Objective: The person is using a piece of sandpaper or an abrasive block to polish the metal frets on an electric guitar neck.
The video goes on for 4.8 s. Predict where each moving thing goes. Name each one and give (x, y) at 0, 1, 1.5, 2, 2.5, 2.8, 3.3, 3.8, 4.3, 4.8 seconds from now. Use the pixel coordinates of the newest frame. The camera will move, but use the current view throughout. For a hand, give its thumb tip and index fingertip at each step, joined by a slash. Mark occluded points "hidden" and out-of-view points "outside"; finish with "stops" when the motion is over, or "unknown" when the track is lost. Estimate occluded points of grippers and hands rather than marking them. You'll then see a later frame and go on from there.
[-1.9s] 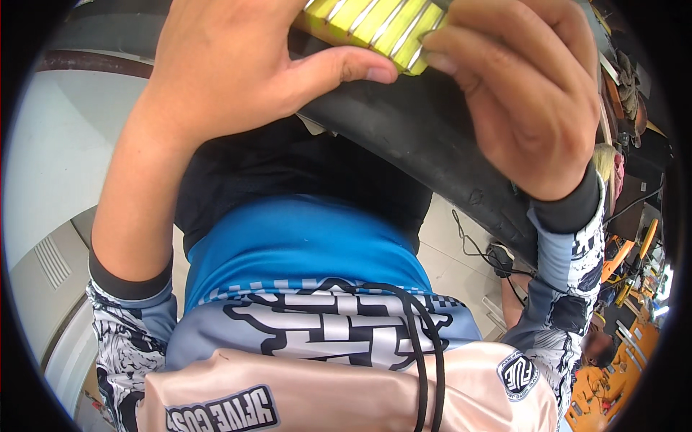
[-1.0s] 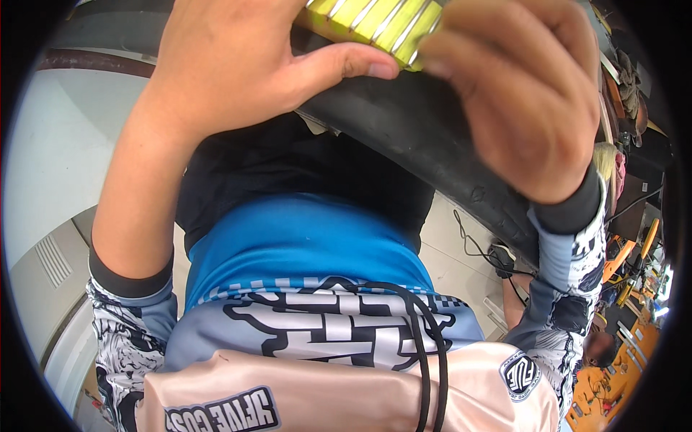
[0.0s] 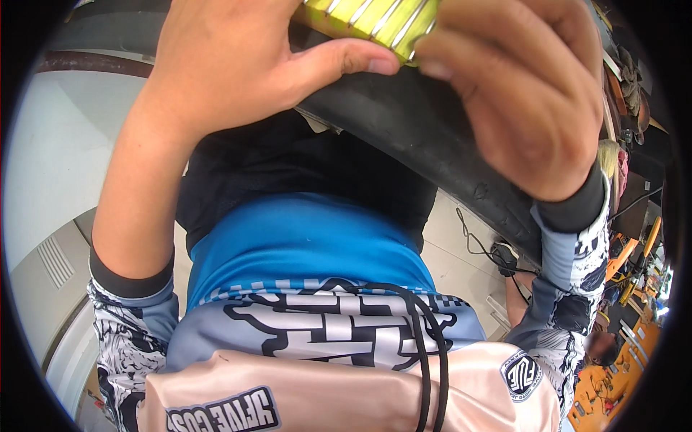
yellow-backed sandpaper sheet: (414, 56) (425, 30) (423, 36) (422, 41) (421, 46) hidden hidden hidden outside outside
left hand: (370, 71)/outside (368, 60)/outside (380, 62)/outside (382, 63)/outside (377, 59)/outside (377, 63)/outside (381, 66)/outside (376, 71)/outside (318, 110)/outside (331, 135)/outside
right hand: (450, 68)/(441, 41) (449, 62)/(443, 30) (453, 61)/(443, 31) (451, 57)/(448, 30) (460, 58)/(452, 34) (450, 65)/(442, 39) (454, 70)/(450, 38) (505, 4)/outside (421, 44)/(418, 16) (441, 90)/(417, 56)

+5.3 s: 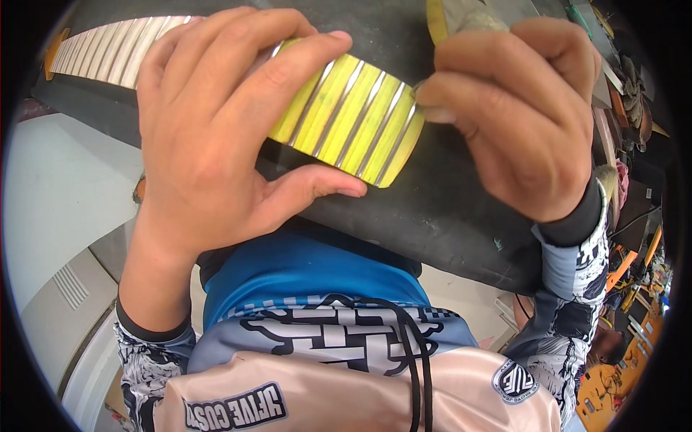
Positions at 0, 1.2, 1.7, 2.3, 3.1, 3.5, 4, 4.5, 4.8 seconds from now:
yellow-backed sandpaper sheet: (463, 19) (476, 31) (430, 45) (457, 56) (480, 39) (465, 37) (475, 18) (475, 22) (471, 29)
right hand: (462, 119)/(441, 95) (463, 133)/(436, 101) (459, 143)/(432, 117) (469, 157)/(441, 121) (470, 151)/(446, 112) (467, 162)/(438, 118) (453, 85)/(454, 63) (475, 117)/(453, 80) (479, 131)/(455, 96)

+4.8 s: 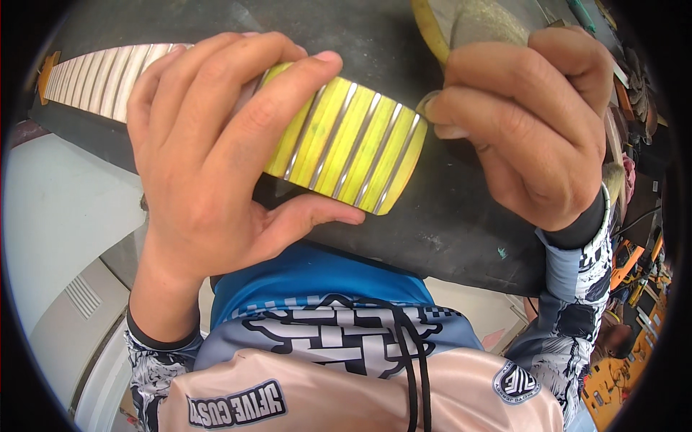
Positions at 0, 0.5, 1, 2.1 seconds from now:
yellow-backed sandpaper sheet: (470, 29) (474, 42) (459, 14) (487, 73)
left hand: (341, 205)/(318, 64) (349, 204)/(327, 64) (342, 214)/(312, 70) (362, 222)/(334, 82)
right hand: (482, 134)/(455, 100) (474, 137)/(459, 110) (450, 115)/(440, 79) (480, 119)/(476, 90)

